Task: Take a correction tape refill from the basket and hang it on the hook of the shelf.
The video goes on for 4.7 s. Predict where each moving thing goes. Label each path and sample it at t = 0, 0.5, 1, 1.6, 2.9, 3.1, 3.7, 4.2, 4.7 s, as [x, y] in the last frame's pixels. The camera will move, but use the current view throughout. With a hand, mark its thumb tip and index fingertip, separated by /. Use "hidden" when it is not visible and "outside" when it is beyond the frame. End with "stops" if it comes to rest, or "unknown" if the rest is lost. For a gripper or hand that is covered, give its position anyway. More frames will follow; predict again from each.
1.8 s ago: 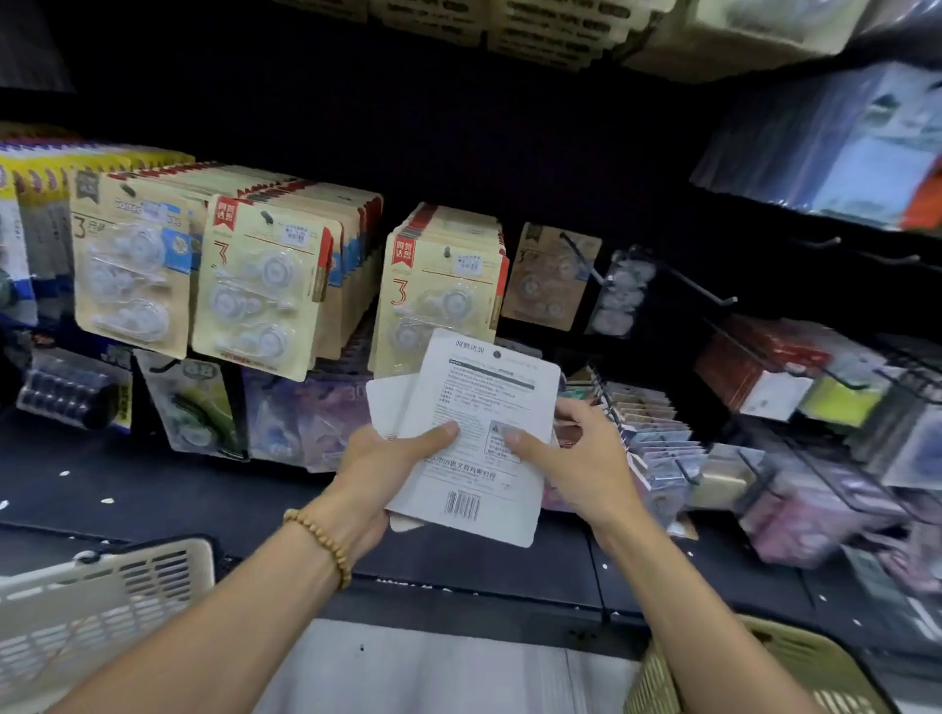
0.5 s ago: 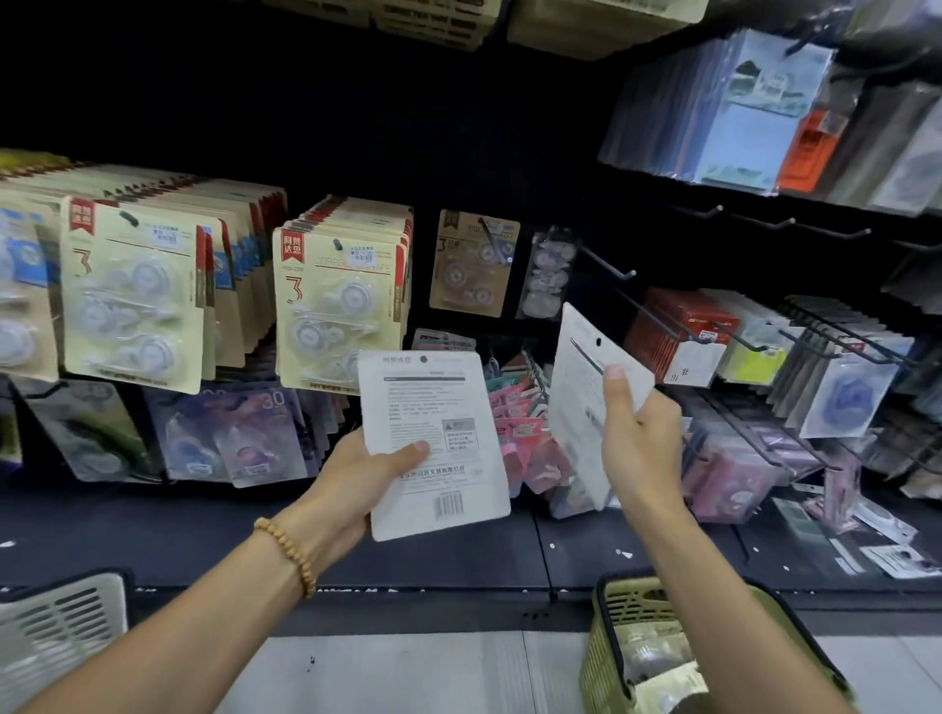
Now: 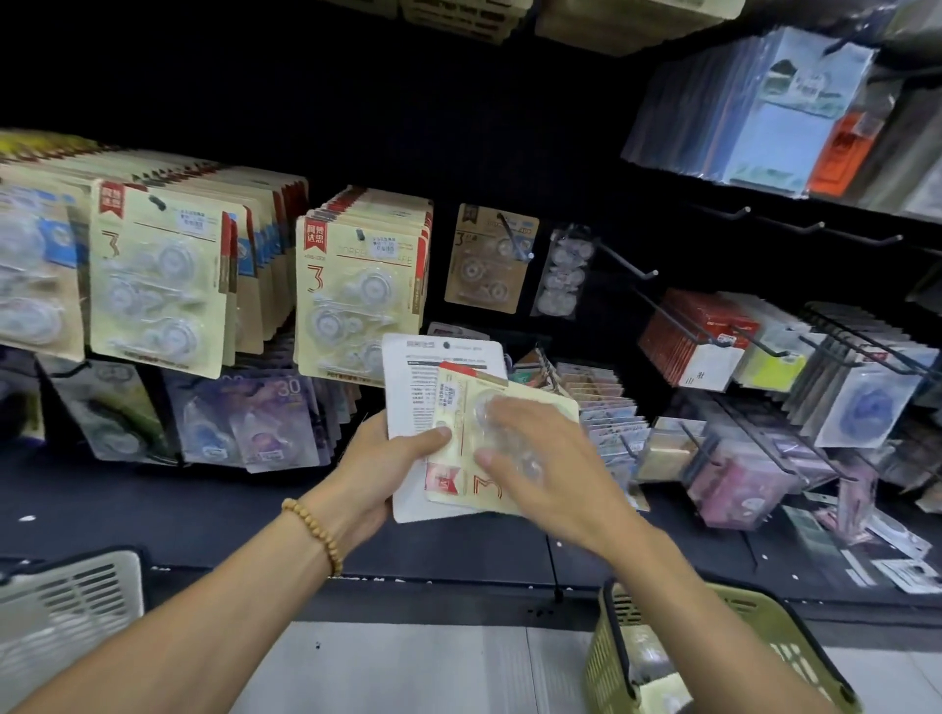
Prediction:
yellow correction tape pack with red label: [497, 442] [554, 360] [533, 329] [523, 323] [524, 282] [524, 282] hidden hidden hidden
yellow correction tape pack with red label: [419, 405] [434, 423] [406, 433] [393, 442] [495, 392] [522, 361] [518, 336] [485, 288] [485, 288]
left hand: [447, 437]/[448, 413] [424, 420]/[431, 403] [397, 432]/[407, 415] [378, 442]/[387, 424] [475, 416]/[475, 392] [446, 428]/[443, 424] [438, 460]/[444, 459] [485, 462]/[489, 463] [653, 610]/[658, 613]
right hand: [477, 453]/[483, 406] [567, 340]/[584, 348] [550, 301]/[561, 312] [538, 321]/[549, 341] [538, 376]/[532, 366] [558, 323]/[559, 321] [545, 285]/[545, 292] [575, 321]/[573, 331] [819, 620]/[807, 616]

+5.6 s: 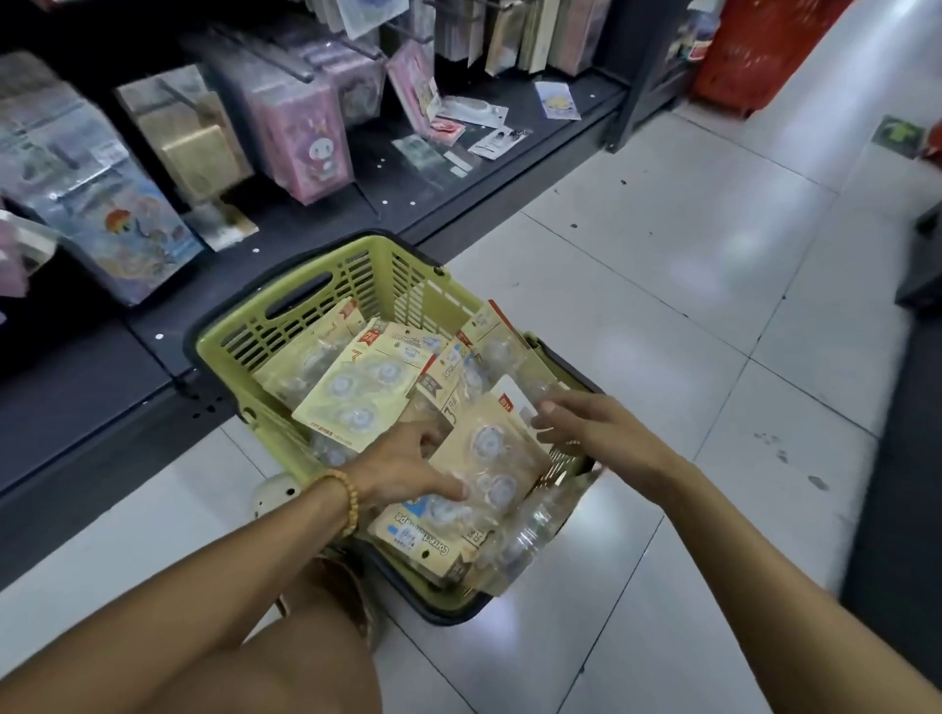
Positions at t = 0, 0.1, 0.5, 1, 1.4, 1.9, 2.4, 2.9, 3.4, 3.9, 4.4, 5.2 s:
tan correction tape pack with blue patch: [537, 530] [537, 530] [490, 484] [387, 231] [66, 153] outside hidden hidden hidden hidden hidden hidden
tan correction tape pack with blue patch: [464, 486] [465, 486] [439, 431] [260, 375] outside outside hidden hidden hidden hidden hidden hidden
tan correction tape pack with blue patch: hidden hidden hidden [283, 482] [152, 417] outside outside outside outside outside outside outside
left hand: [466, 500]/[447, 451] [467, 505]/[459, 448] [444, 466]/[436, 439] [290, 371]/[282, 377] [91, 306]/[107, 298] outside outside outside outside unknown
right hand: [540, 405]/[528, 410] [590, 424]/[562, 419] [514, 437]/[516, 430] [423, 185]/[410, 220] [133, 196]/[80, 178] outside unknown

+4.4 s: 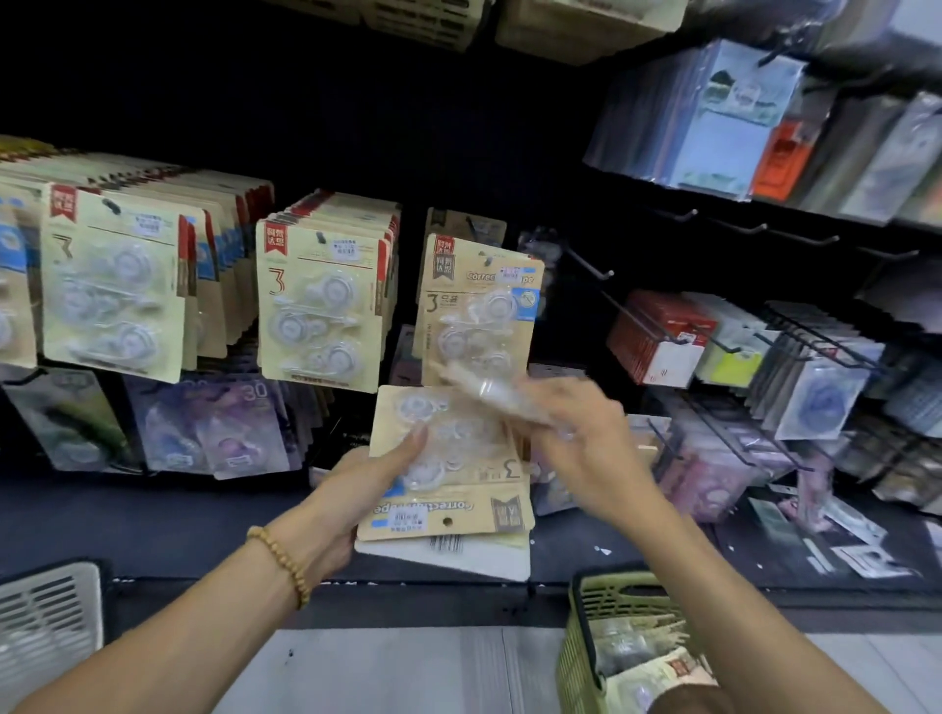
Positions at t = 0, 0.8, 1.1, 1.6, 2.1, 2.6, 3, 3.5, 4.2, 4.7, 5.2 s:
yellow correction tape pack with red label: [497, 395] [504, 390] [500, 346] [478, 325] [478, 299] [478, 299] [478, 299] [478, 299] [478, 299] [478, 299] hidden
tan correction tape pack with blue patch: [445, 464] [448, 480] [402, 472] [361, 479] [399, 527] [478, 402] [494, 481] [497, 404] [490, 327] [483, 318] [454, 296]
yellow correction tape pack with red label: [525, 508] [533, 520] [462, 571] [451, 486] [508, 544] [477, 484] [433, 558] [401, 456] [385, 487] [376, 492] [395, 434]
tan correction tape pack with blue patch: [449, 556] [464, 564] [409, 589] [369, 611] [370, 658] [371, 406] [397, 405] [370, 353] [369, 383] [365, 388] [321, 357]
left hand: [434, 430]/[442, 450] [457, 459]/[451, 445] [413, 482]/[406, 467] [378, 496]/[375, 481] [412, 522]/[419, 507] [424, 435]/[415, 405] [417, 443]/[419, 426] [418, 427]/[408, 396] [380, 460]/[372, 431] [371, 462]/[365, 432] [383, 424]/[375, 387]
right hand: [520, 421]/[499, 388] [585, 381]/[569, 369] [546, 286]/[524, 291] [531, 277]/[524, 297] [429, 497]/[426, 453] [501, 405]/[508, 408] [490, 468]/[496, 425] [505, 389]/[532, 370] [514, 303]/[532, 299] [509, 296]/[527, 308] [451, 452]/[451, 476]

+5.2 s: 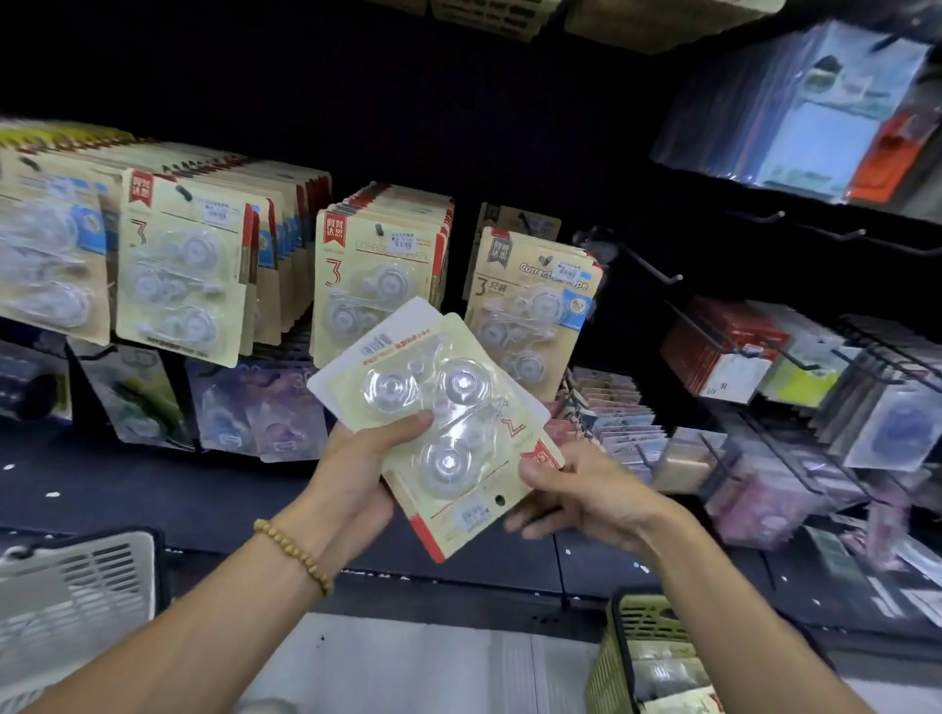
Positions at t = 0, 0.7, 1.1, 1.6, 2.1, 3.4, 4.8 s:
yellow correction tape pack with red label: [445, 434] [496, 379] [508, 333] [527, 324] [521, 311] hidden hidden
tan correction tape pack with blue patch: [375, 350] [448, 455] [434, 460] [405, 462] [429, 464] [536, 335] [543, 290]
left hand: [435, 423]/[426, 384] [447, 405]/[438, 380] [417, 416]/[418, 398] [390, 424]/[392, 408] [401, 423]/[407, 407] [451, 410]/[467, 419] [564, 583]/[572, 596]
right hand: [503, 457]/[499, 482] [569, 378]/[561, 382] [561, 290]/[565, 280] [577, 274]/[583, 269] [566, 288]/[572, 302] [582, 269]/[570, 284] [749, 557]/[743, 557]

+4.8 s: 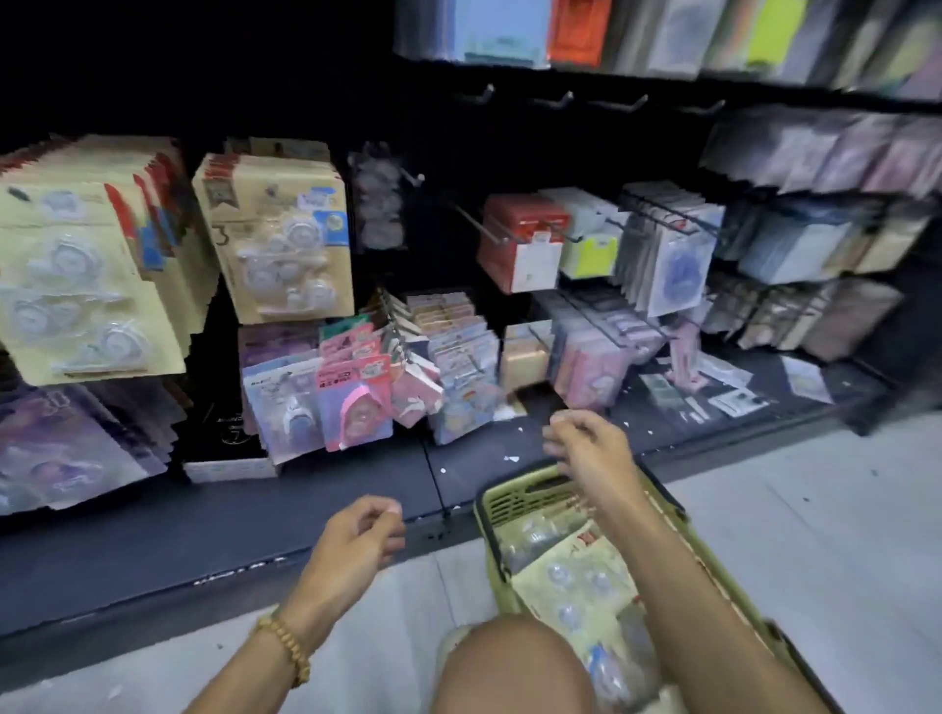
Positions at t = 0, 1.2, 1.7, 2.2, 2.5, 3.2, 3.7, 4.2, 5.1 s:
tan correction tape pack with blue patch: hidden [652, 650] [680, 680] [665, 686] [612, 584] [446, 437] [315, 294] [293, 275] [275, 222]
tan correction tape pack with blue patch: hidden [636, 549] [609, 505] [592, 458] [538, 428] [368, 351] [203, 337] [155, 345] [289, 323]
yellow correction tape pack with red label: [577, 586] [599, 597] [600, 575] [570, 521] [522, 498] [362, 442] [221, 455] [174, 462] [244, 430]
left hand: [396, 510]/[405, 519] [612, 633]/[551, 576] [590, 608]/[576, 569] [570, 562]/[551, 520] [530, 536]/[500, 496] [406, 474]/[387, 448] [251, 482]/[220, 446] [203, 486]/[170, 455] [259, 472]/[243, 434]
right hand: [552, 424]/[545, 427] [669, 628]/[654, 634] [645, 661]/[640, 642] [628, 622]/[640, 618] [623, 528]/[632, 544] [473, 369]/[467, 381] [343, 216]/[328, 211] [327, 204]/[316, 205] [322, 301]/[299, 320]

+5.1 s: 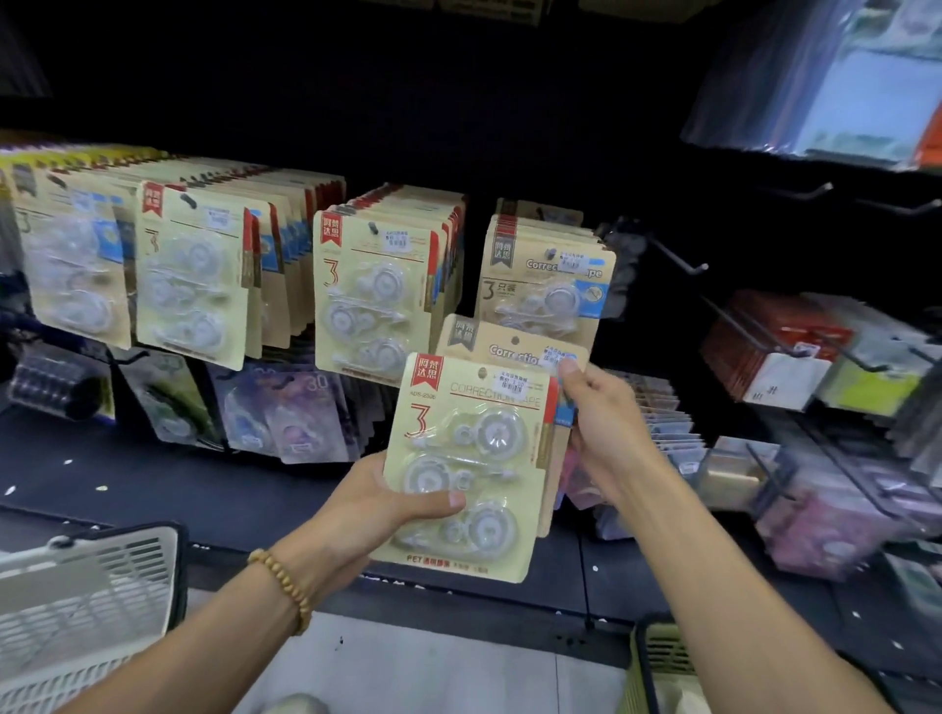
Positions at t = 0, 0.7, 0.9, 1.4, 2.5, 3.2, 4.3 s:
tan correction tape pack with blue patch: [523, 375] [553, 322] [543, 318] [535, 291] [547, 238] hidden hidden
yellow correction tape pack with red label: [467, 468] [436, 443] [434, 443] [452, 429] [538, 338] [535, 304] [535, 304]
left hand: [473, 516]/[459, 469] [434, 478]/[433, 450] [432, 471]/[432, 447] [453, 451]/[450, 432] [427, 494]/[429, 494] [463, 530]/[464, 526] outside
right hand: [563, 364]/[533, 376] [605, 264]/[592, 295] [583, 270]/[578, 294] [583, 278]/[588, 292] [566, 279]/[569, 277] [620, 346]/[616, 357] outside

